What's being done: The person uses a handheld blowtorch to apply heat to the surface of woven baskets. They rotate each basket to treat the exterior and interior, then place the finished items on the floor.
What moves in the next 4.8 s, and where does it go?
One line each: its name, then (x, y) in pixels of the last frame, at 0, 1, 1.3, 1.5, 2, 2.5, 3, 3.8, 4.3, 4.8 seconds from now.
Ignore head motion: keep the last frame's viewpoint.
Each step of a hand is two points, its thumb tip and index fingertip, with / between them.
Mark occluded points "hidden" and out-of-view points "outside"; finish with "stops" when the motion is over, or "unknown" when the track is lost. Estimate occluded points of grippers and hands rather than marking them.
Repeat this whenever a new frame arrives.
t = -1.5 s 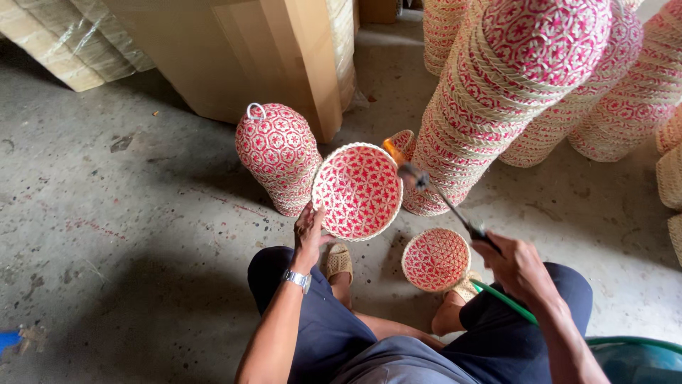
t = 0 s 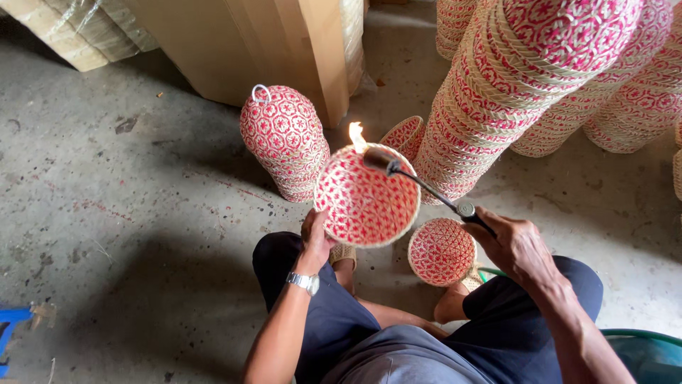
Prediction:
gas blowtorch with green hose: (435, 194) (496, 169) (483, 169) (472, 175) (473, 164) (455, 167) (443, 157) (412, 150) (440, 170) (464, 198)
pink and cream woven basket: (367, 195) (310, 152) (240, 108) (197, 83) (278, 109) (279, 104) (271, 110) stops
pink and cream woven basket: (441, 252) (441, 252) (441, 252) (441, 252) (441, 252) (441, 252) (441, 252) (417, 232) (380, 230) (327, 166)
left hand: (324, 211)/(327, 204) (302, 201)/(298, 192) (265, 167)/(256, 148) (231, 137)/(187, 123) (276, 154)/(267, 120) (291, 120)/(258, 84) (372, 216)/(373, 206) (441, 245)/(436, 243) (358, 206)/(359, 213) (269, 144)/(281, 136)
right hand: (467, 228)/(475, 208) (513, 222)/(505, 236) (502, 224)/(495, 230) (492, 227)/(487, 229) (493, 221)/(487, 228) (474, 215)/(470, 216) (463, 198)/(463, 205) (437, 183)/(440, 167) (466, 200)/(468, 197) (505, 229)/(511, 249)

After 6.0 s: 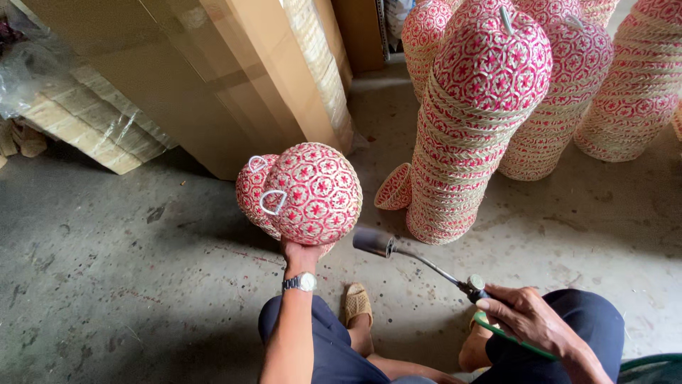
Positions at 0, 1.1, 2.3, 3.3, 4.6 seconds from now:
gas blowtorch with green hose: (433, 267) (455, 231) (445, 231) (435, 249) (471, 225)
pink and cream woven basket: (312, 193) (319, 221) (360, 207) (338, 200) (336, 199)
left hand: (282, 217)/(299, 199) (276, 184)/(283, 194) (348, 226)/(353, 219) (318, 223)/(321, 222) (291, 224)/(296, 209)
right hand: (482, 299)/(479, 301) (500, 264)/(505, 284) (480, 274)/(487, 261) (471, 287)/(478, 278) (514, 264)/(523, 291)

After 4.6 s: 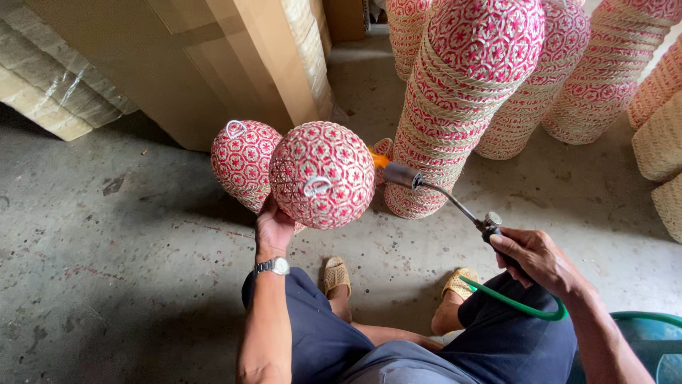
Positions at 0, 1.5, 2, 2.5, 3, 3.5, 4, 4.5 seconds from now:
gas blowtorch with green hose: (455, 202) (444, 201) (404, 187) (417, 165) (402, 168) (386, 220) (388, 217) (362, 228)
pink and cream woven basket: (322, 175) (325, 183) (356, 189) (383, 219) (396, 245) (335, 191) (312, 181) (326, 185)
left hand: (274, 199)/(279, 185) (336, 221)/(341, 210) (363, 243)/(368, 235) (400, 257)/(383, 225) (352, 256)/(355, 254) (318, 232)/(309, 221) (310, 229)/(291, 218) (325, 232)/(306, 222)
right hand: (494, 238)/(501, 263) (477, 233)/(485, 246) (433, 215)/(438, 216) (432, 214)/(444, 211) (434, 214)/(442, 208) (425, 248)/(428, 236) (416, 256)/(422, 248) (393, 254)/(399, 245)

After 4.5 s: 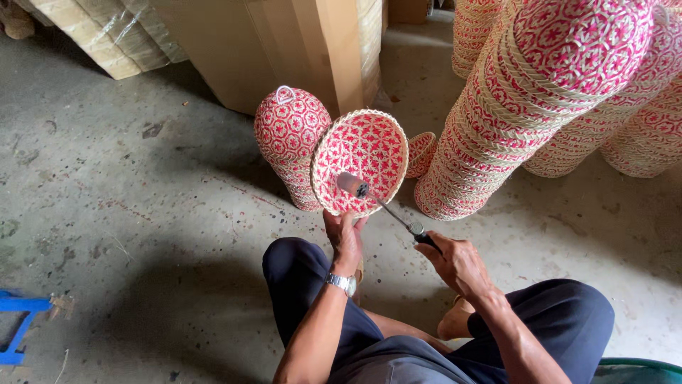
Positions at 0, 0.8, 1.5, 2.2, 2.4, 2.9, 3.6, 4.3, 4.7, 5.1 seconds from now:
gas blowtorch with green hose: (392, 213) (437, 202) (453, 194) (443, 221) (420, 202) (427, 220) (414, 208) (438, 162) (452, 154) (424, 209)
pink and cream woven basket: (360, 163) (331, 158) (355, 170) (388, 185) (396, 188) (395, 196) (385, 202) (396, 247) (393, 219) (356, 175)
left hand: (351, 211)/(333, 197) (326, 203)/(313, 192) (325, 200)/(319, 191) (352, 206)/(356, 199) (356, 207)/(362, 203) (345, 198)/(353, 196) (345, 204)/(346, 200) (365, 193)/(366, 187) (364, 252)/(375, 241) (339, 210)/(328, 197)
right hand: (421, 247)/(428, 238) (463, 245)/(468, 237) (475, 239)/(480, 236) (458, 254)/(468, 254) (447, 243)/(455, 242) (462, 256)/(464, 248) (451, 254)/(455, 246) (445, 217)/(458, 221) (445, 206)/(452, 216) (454, 253)/(457, 250)

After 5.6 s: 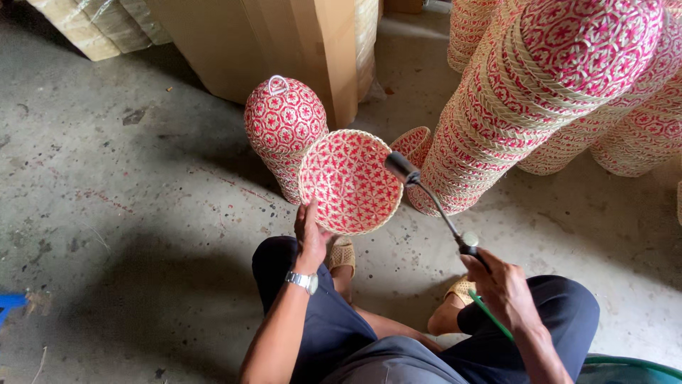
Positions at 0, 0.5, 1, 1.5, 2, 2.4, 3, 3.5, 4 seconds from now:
gas blowtorch with green hose: (439, 208) (430, 194) (456, 180) (470, 174) (461, 177) (446, 180) (431, 195) (463, 168) (582, 149)
pink and cream woven basket: (351, 182) (352, 196) (370, 194) (216, 75) (282, 100) (284, 109) (288, 109) (280, 109) (280, 109)
left hand: (313, 202)/(315, 197) (314, 195)/(311, 183) (341, 224)/(345, 215) (230, 133)/(173, 108) (272, 138)/(278, 107) (282, 130)/(252, 103) (267, 89)/(258, 79) (350, 193)/(342, 157) (417, 129)/(419, 97)
right hand: (465, 262)/(467, 268) (463, 236)/(466, 253) (488, 236)/(486, 249) (492, 232)/(490, 245) (482, 231)/(478, 239) (467, 232)/(466, 240) (453, 241)/(457, 240) (476, 228)/(468, 237) (563, 226)/(544, 232)

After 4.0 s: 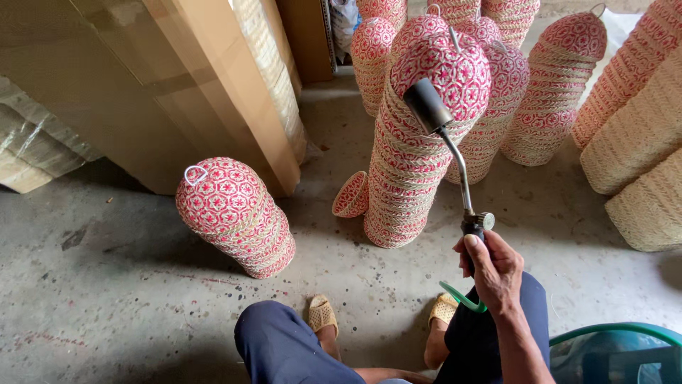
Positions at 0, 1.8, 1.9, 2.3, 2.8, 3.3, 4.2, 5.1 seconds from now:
gas blowtorch with green hose: (462, 171) hidden hidden (593, 197) (445, 221) (415, 238) (409, 250) (401, 246)
pink and cream woven basket: (352, 195) (333, 240) (335, 265) (354, 293) (297, 201) (276, 216) (272, 206) (279, 192)
left hand: (320, 193)/(316, 166) (347, 247)/(337, 242) (348, 263)/(335, 260) (341, 273)/(337, 278) (244, 195)/(247, 191) (199, 210)/(216, 195) (206, 218)/(230, 200) (227, 221)/(250, 199)

